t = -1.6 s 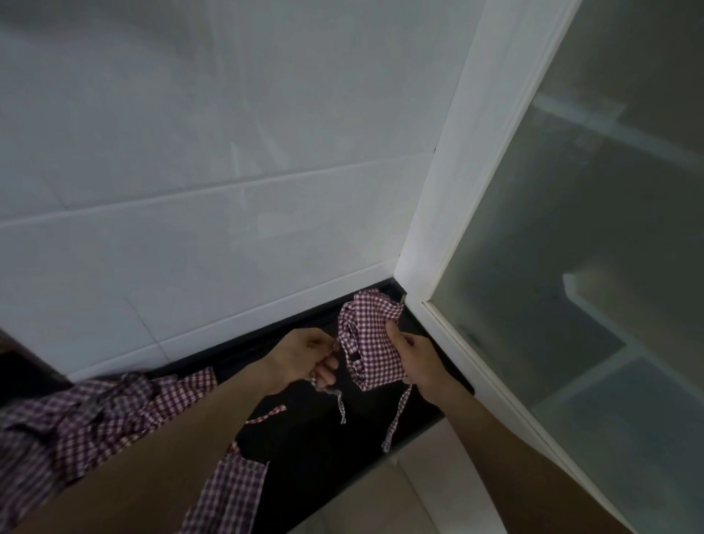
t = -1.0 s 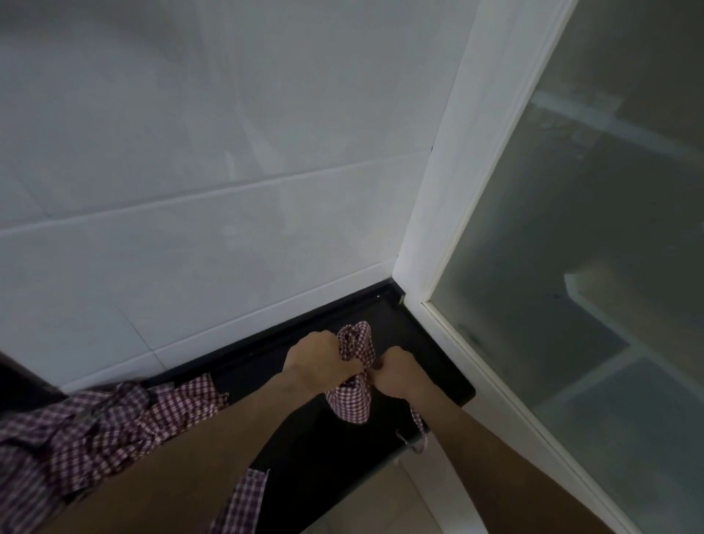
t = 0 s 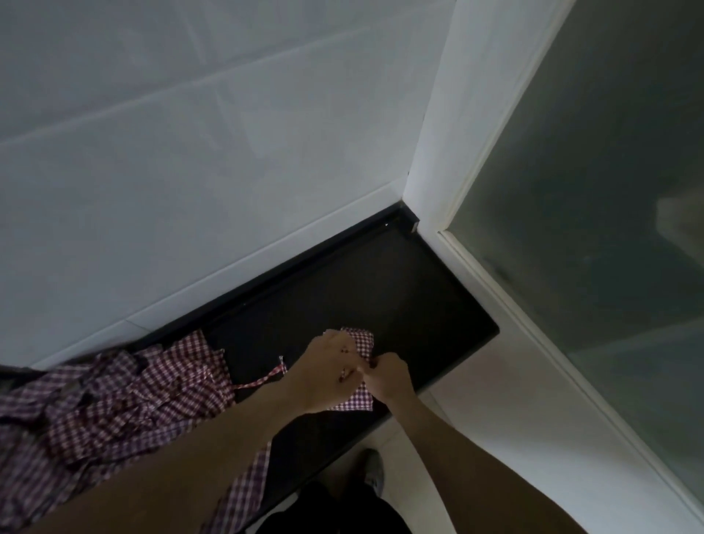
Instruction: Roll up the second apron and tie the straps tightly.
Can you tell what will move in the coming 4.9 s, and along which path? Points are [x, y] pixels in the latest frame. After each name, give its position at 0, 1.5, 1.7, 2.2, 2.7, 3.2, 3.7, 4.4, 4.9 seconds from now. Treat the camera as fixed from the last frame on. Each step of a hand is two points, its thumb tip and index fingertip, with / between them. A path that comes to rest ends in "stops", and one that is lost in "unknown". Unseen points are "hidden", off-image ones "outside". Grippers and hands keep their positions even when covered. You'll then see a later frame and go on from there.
rolled red checked apron: [352, 371] [350, 376] [351, 377] [357, 375] [353, 373] [361, 372] [371, 381] [378, 381] [382, 379]
left hand: [364, 368]/[373, 367] [365, 359]/[366, 364] [367, 361]/[368, 363] [373, 359]/[371, 360] [364, 345]/[364, 353] [374, 348]/[375, 357] [376, 360]/[369, 347] [389, 359]/[388, 358] [395, 351]/[393, 353]
right hand: [352, 356]/[368, 383] [361, 388]/[372, 372] [379, 373]/[382, 368] [397, 351]/[399, 353] [389, 349]/[391, 358] [378, 349]/[376, 354] [377, 355]/[372, 367] [390, 340]/[384, 354] [402, 351]/[400, 355]

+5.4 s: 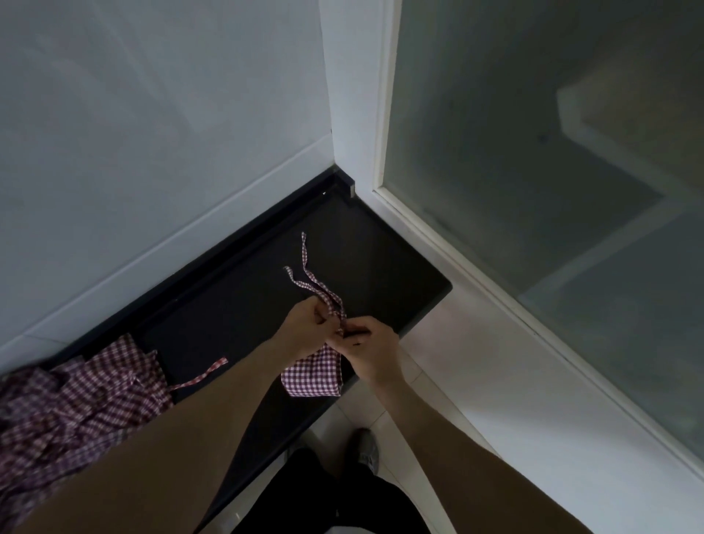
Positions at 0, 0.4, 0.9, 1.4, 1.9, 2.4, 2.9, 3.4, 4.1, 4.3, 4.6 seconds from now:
rolled red checked apron: [316, 359] [321, 359] [322, 359] [322, 360] [330, 352] [324, 353] [333, 354] [320, 339] stops
left hand: [334, 319]/[327, 320] [335, 315]/[330, 319] [337, 323]/[338, 321] [338, 324]/[336, 321] [333, 341]/[327, 333] [308, 348]/[304, 345] [303, 338]/[298, 341] [310, 339]/[306, 336] [316, 332]/[316, 332] [316, 333]/[316, 332] [312, 335]/[309, 328]
right hand: [324, 340]/[336, 330] [332, 335]/[336, 334] [362, 344]/[358, 346] [410, 298]/[419, 282] [346, 340]/[346, 339] [349, 338]/[350, 336] [340, 334]/[350, 329] [326, 342]/[347, 324] [330, 331]/[341, 323] [330, 335]/[342, 322] [346, 335]/[348, 336]

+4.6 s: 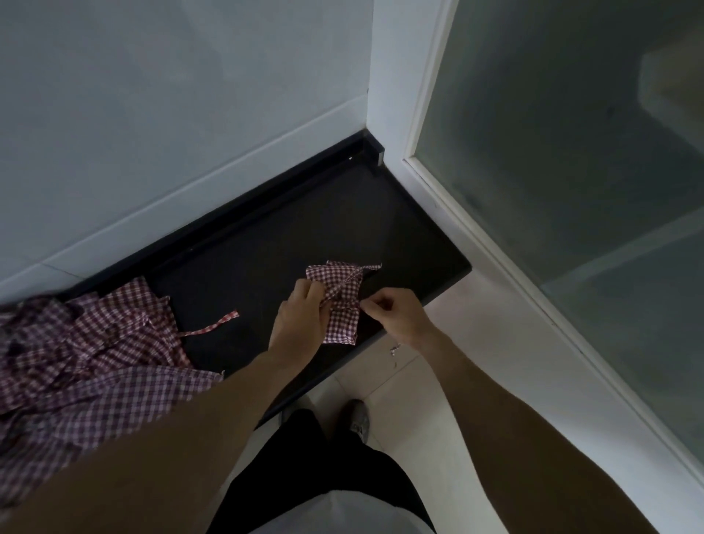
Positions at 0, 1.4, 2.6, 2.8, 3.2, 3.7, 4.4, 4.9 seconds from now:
rolled red checked apron: [338, 303] [336, 305] [326, 304] [331, 304] [342, 315] [327, 319] [323, 326] [320, 324]
left hand: [326, 299]/[324, 292] [303, 282]/[283, 262] [370, 293]/[361, 308] [367, 290]/[368, 306] [361, 306]/[374, 308] [347, 287]/[338, 303] [337, 299]/[343, 308] [328, 294]/[326, 295]
right hand: [359, 303]/[361, 305] [378, 300]/[388, 304] [365, 307]/[371, 316] [363, 310]/[372, 322] [368, 298]/[370, 302] [348, 310]/[350, 303] [345, 298]/[345, 302] [330, 312]/[333, 309]

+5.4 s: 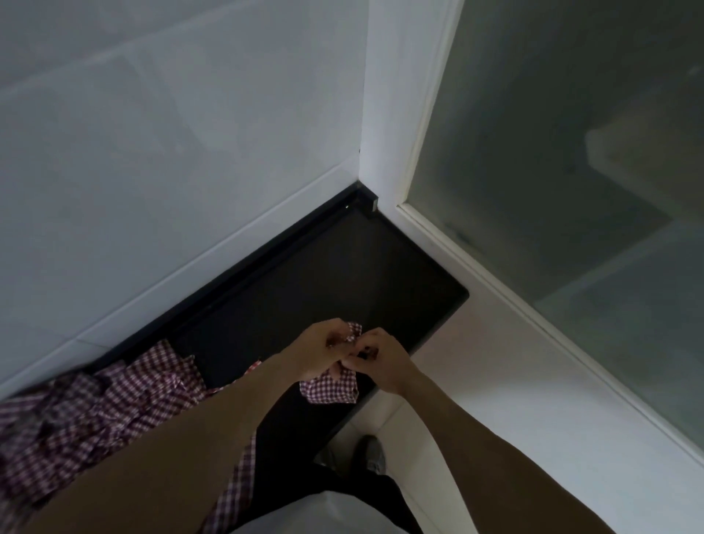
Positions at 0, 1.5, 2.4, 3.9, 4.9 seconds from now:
rolled red checked apron: [332, 369] [343, 390] [345, 377] [340, 371] [343, 367]
left hand: [353, 346]/[351, 345] [341, 343]/[337, 346] [338, 333]/[331, 334] [324, 329]/[326, 326] [322, 320]/[322, 318]
right hand: [341, 361]/[347, 359] [342, 376]/[356, 376] [354, 374]/[362, 392] [367, 353]/[376, 369] [379, 345]/[385, 362]

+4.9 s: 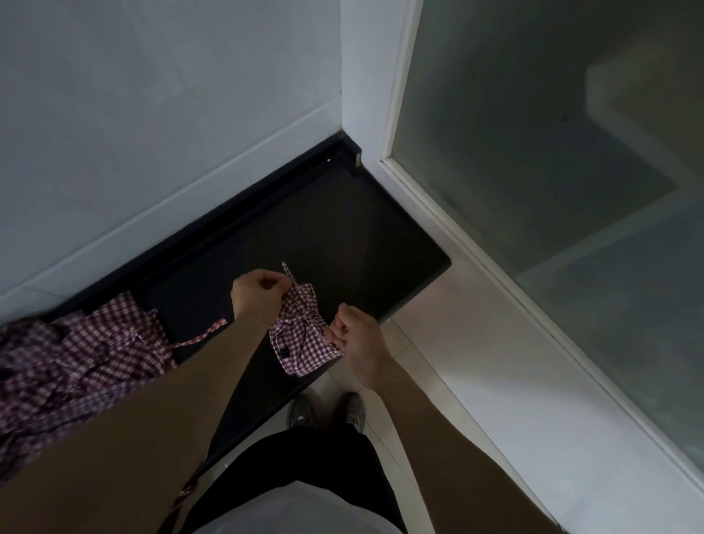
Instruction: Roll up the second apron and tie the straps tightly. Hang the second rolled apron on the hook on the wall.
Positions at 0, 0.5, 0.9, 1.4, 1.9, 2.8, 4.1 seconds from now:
rolled red checked apron: [301, 331] [308, 330] [306, 334] [298, 331] [326, 274] outside hidden
left hand: [285, 281]/[285, 279] [307, 306]/[306, 283] [296, 298]/[294, 289] [272, 297]/[269, 298] [308, 267]/[306, 255] outside unknown
right hand: [340, 311]/[342, 328] [340, 298]/[328, 300] [349, 305]/[345, 306] [328, 300]/[320, 300] [320, 192]/[311, 190] unknown

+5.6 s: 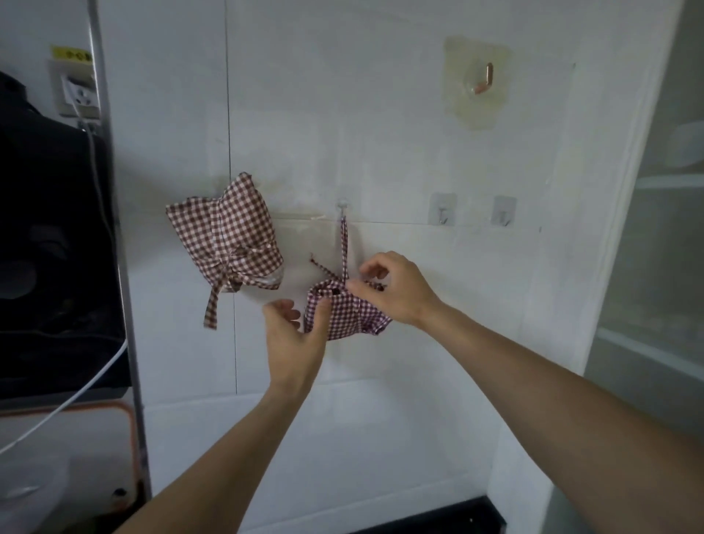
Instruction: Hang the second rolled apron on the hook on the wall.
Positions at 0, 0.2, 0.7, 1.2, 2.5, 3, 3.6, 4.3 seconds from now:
left hand: [324, 299]/[293, 303] [298, 321]/[289, 328] [310, 516]/[311, 527] outside [246, 499]/[216, 504] [331, 409]/[320, 429] [451, 519]/outside [382, 439]/[366, 477]
right hand: [348, 281]/[361, 277] [357, 312]/[369, 279] [357, 466]/[354, 459] outside [445, 467]/[441, 454] outside/[703, 427] outside outside

